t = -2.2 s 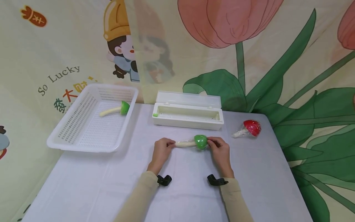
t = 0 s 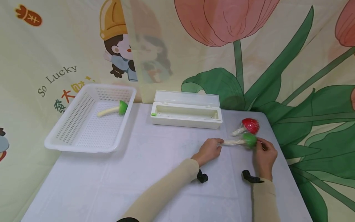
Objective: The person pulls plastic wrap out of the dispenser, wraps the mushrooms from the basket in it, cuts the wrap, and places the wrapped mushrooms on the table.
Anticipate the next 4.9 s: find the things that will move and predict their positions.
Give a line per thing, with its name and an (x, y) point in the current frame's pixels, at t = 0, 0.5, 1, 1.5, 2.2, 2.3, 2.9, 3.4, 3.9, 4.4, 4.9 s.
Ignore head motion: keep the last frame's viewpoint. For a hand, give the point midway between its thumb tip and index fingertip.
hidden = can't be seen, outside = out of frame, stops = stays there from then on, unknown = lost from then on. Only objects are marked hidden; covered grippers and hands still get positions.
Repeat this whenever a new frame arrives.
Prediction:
green-capped toy mushroom: (244, 141) (254, 141) (254, 142) (253, 143) (258, 145) stops
left hand: (221, 145) (233, 148) (232, 150) (218, 142) (191, 121) (185, 118) (162, 114) (160, 115) (161, 112) (161, 110) (160, 113)
right hand: (258, 140) (269, 142) (270, 142) (269, 137) (227, 121) (223, 120) (212, 118) (210, 119) (211, 116) stops

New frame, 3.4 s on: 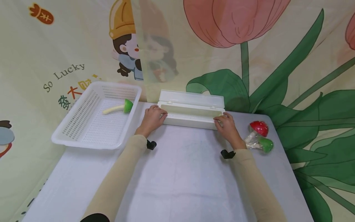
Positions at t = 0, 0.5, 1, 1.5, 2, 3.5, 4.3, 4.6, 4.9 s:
clear plastic wrap sheet: hidden hidden (192, 111) (192, 113) (192, 113) (195, 108) (195, 106) stops
left hand: (165, 115) (165, 112) (165, 109) (165, 112) (164, 111) (164, 100) (163, 96) (163, 93) (162, 91)
right hand: (214, 120) (215, 117) (218, 114) (217, 117) (220, 116) (230, 106) (232, 103) (235, 101) (237, 100)

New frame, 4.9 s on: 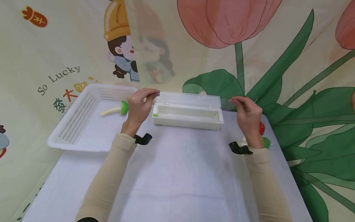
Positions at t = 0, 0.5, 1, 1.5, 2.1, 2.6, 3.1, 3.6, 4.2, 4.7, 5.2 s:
clear plastic wrap sheet: (193, 105) (190, 122) (191, 125) (186, 144) (186, 147) stops
left hand: (158, 92) (154, 122) (154, 130) (154, 169) (152, 174) (154, 167) (135, 135) (106, 98) (108, 102) (110, 109) (108, 111)
right hand: (233, 100) (230, 128) (233, 135) (217, 173) (215, 176) (215, 157) (209, 151) stops

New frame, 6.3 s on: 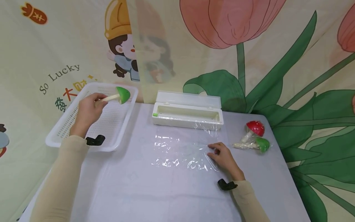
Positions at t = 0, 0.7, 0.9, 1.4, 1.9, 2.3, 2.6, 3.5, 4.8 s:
green-capped toy mushroom: (117, 96) (150, 102) (160, 109) (189, 138) (195, 151) (196, 153) (196, 153) stops
left hand: (104, 98) (134, 104) (146, 112) (177, 140) (186, 151) stops
right hand: (208, 151) (208, 151) (208, 151) (208, 151) (208, 151) (208, 151) (211, 152) (218, 169) (205, 143)

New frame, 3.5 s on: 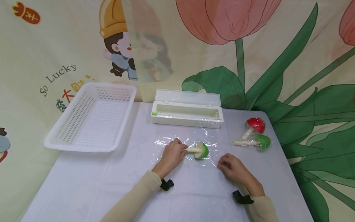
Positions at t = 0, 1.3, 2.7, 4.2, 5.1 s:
green-capped toy mushroom: (196, 150) (196, 149) (194, 147) (194, 146) (194, 140)
clear plastic wrap sheet: (187, 144) (185, 142) (184, 141) (187, 139) (188, 136)
left hand: (187, 150) (185, 151) (165, 161) (175, 145) (179, 143)
right hand: (218, 168) (205, 142) (200, 143) (199, 139) (203, 139)

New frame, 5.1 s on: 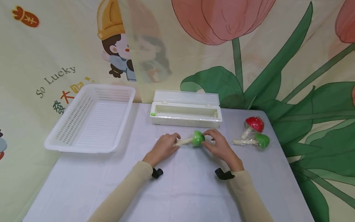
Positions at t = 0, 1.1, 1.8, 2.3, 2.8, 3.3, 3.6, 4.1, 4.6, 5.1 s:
green-capped toy mushroom: (192, 139) (186, 131) (186, 137) (188, 132) (190, 134) (190, 135) (188, 136) (185, 136) stops
clear plastic wrap sheet: (187, 136) (184, 131) (185, 133) (184, 131) (183, 131) (183, 132) (182, 133) (173, 134) stops
left hand: (178, 143) (175, 138) (176, 142) (177, 139) (177, 139) (175, 138) (168, 132) (155, 117) (156, 114) (156, 114)
right hand: (202, 139) (192, 126) (195, 132) (196, 130) (198, 130) (199, 128) (199, 126) (190, 119) (173, 115) (157, 113)

